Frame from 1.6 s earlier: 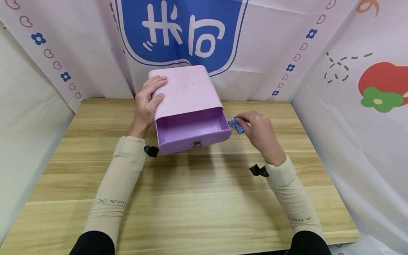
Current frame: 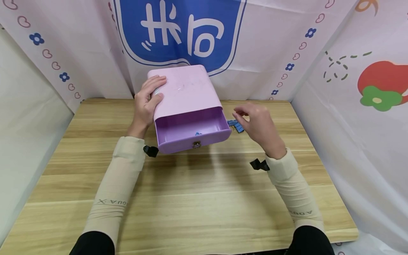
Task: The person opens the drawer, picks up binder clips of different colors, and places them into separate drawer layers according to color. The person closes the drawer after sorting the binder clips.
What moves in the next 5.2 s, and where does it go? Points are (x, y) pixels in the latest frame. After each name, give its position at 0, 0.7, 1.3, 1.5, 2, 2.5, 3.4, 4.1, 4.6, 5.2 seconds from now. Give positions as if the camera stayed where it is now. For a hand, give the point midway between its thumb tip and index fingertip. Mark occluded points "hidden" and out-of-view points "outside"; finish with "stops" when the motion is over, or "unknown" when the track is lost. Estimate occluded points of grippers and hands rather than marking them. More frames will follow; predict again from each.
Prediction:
blue binder clip: hidden hidden hidden hidden hidden hidden hidden hidden (233, 122) (237, 111)
right hand: (228, 113) (221, 129) (215, 130) (213, 128) (215, 128) (217, 128) (219, 129) (223, 125) (230, 121) (234, 110)

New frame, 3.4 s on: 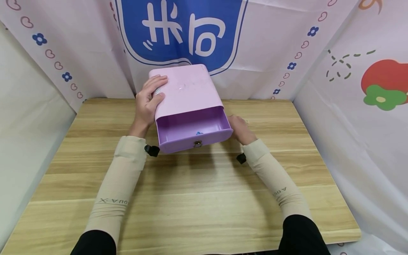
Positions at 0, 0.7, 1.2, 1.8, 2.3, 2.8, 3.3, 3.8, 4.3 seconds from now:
blue binder clip: hidden hidden (235, 122) (238, 110) (239, 105) (216, 115) (199, 122) stops
right hand: (220, 128) (225, 125) (231, 120) (235, 109) (237, 106) (214, 115) (195, 121) (205, 114) (225, 111)

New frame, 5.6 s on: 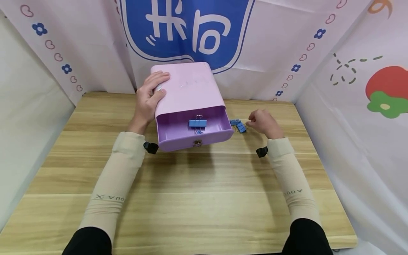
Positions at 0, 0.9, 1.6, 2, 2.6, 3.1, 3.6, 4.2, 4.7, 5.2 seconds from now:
blue binder clip: (242, 127) (244, 127) (246, 121) (249, 119) (245, 107) (238, 103) (221, 117) (213, 129) stops
right hand: (242, 123) (242, 126) (244, 120) (247, 118) (244, 107) (236, 102) (216, 113) (218, 113) (231, 112) (235, 117)

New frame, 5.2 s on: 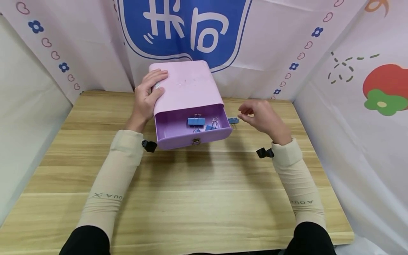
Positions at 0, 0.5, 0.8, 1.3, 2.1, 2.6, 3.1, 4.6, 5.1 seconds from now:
blue binder clip: (233, 121) (233, 121) (233, 121) (233, 121) (235, 122) (234, 121) (241, 115) (197, 117) (176, 122)
right hand: (233, 115) (231, 118) (231, 119) (230, 122) (230, 119) (230, 118) (237, 114) (198, 113) (177, 117)

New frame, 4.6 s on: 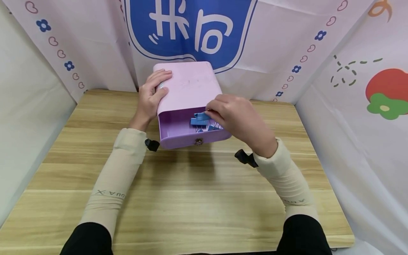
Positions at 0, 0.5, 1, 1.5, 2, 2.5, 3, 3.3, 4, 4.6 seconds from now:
purple plastic drawer with metal handle: (196, 127) (196, 127) (196, 127) (196, 127) (196, 127) (196, 127) (196, 127) (195, 127) (194, 120) (193, 116)
blue binder clip: (203, 116) (183, 120) (176, 128) (175, 128) (175, 128) (175, 128) (175, 128) (175, 128) (175, 128) hidden
right hand: (202, 113) (181, 117) (173, 120) (182, 122) (199, 136) (201, 147) (195, 147) (196, 145) (194, 134) (193, 126)

